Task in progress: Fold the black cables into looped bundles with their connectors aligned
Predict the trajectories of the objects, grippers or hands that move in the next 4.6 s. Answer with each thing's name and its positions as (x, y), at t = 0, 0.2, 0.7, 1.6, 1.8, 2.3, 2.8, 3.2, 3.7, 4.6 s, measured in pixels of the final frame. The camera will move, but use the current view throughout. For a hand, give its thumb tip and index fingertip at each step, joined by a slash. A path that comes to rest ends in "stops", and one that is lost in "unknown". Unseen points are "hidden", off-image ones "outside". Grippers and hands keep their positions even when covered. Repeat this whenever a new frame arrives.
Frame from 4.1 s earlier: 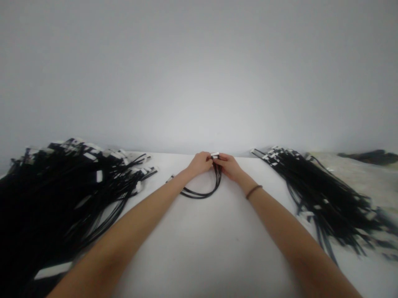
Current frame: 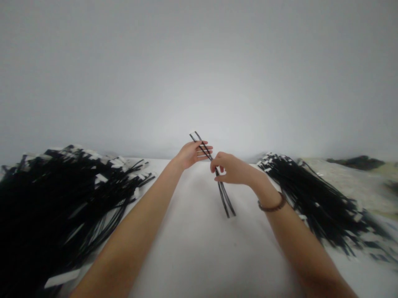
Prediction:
black cable with white connectors: (216, 169) (207, 171) (198, 172) (205, 189) (205, 186) (207, 188) stops
left hand: (203, 142)/(207, 143) (194, 148)/(198, 148) (187, 154)/(185, 147) (216, 161)/(220, 165) (213, 161)/(216, 161) (210, 158)/(216, 162) (212, 160)/(216, 165) stops
right hand: (218, 178)/(215, 174) (222, 194)/(212, 199) unknown

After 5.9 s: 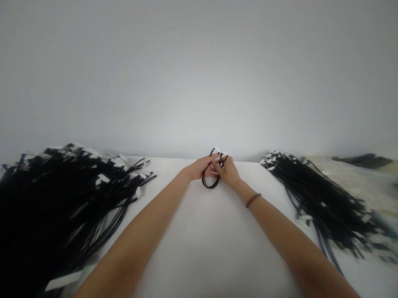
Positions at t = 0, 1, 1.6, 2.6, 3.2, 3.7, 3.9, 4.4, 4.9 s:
left hand: (220, 155)/(225, 160) (207, 154)/(207, 156) (209, 166)/(210, 160) (208, 162)/(210, 162) stops

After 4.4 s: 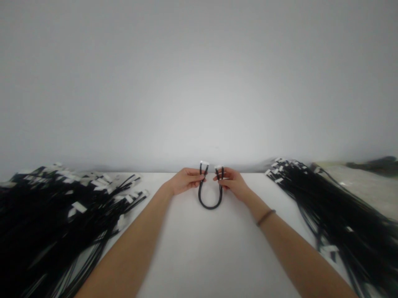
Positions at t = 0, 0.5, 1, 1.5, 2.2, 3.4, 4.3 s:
black cable with white connectors: (210, 208) (210, 207) (211, 207) (211, 208) (235, 236) (216, 249) (214, 252)
left hand: (204, 178)/(208, 176) (205, 179)/(208, 176) (205, 179)/(208, 176) (206, 180)/(208, 176) (206, 197)/(211, 203) (214, 182)/(214, 184) (211, 181)/(212, 182)
right hand: (219, 182)/(217, 174) (220, 183)/(218, 174) (220, 183)/(218, 174) (220, 183)/(218, 174) (220, 180)/(219, 179) (220, 178)/(219, 183) (218, 185)/(218, 183)

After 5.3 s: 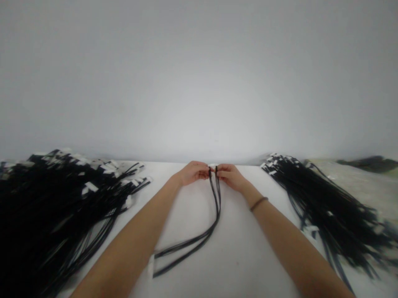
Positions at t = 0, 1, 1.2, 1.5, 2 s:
black cable with white connectors: (209, 232) (205, 229) (205, 228) (199, 228) (197, 231)
left hand: (209, 170)/(212, 172) (210, 167)/(210, 170) (210, 168)/(210, 170) (212, 173)/(212, 169) (211, 174)/(215, 164)
right hand: (216, 175)/(216, 173) (216, 174)/(212, 163) (215, 174)/(212, 163) (213, 177)/(212, 162) (204, 183)/(214, 157)

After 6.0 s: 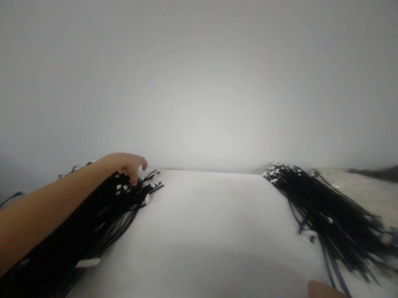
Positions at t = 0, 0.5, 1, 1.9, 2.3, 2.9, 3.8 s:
black cable with white connectors: hidden hidden hidden (344, 181) (280, 118) (222, 160) (230, 179)
left hand: (130, 184)/(143, 171) (200, 182)/(202, 177) (205, 173)/(205, 174) (206, 173)/(205, 174) (216, 173)/(219, 170) (201, 151)/(210, 154) (220, 169)/(230, 157)

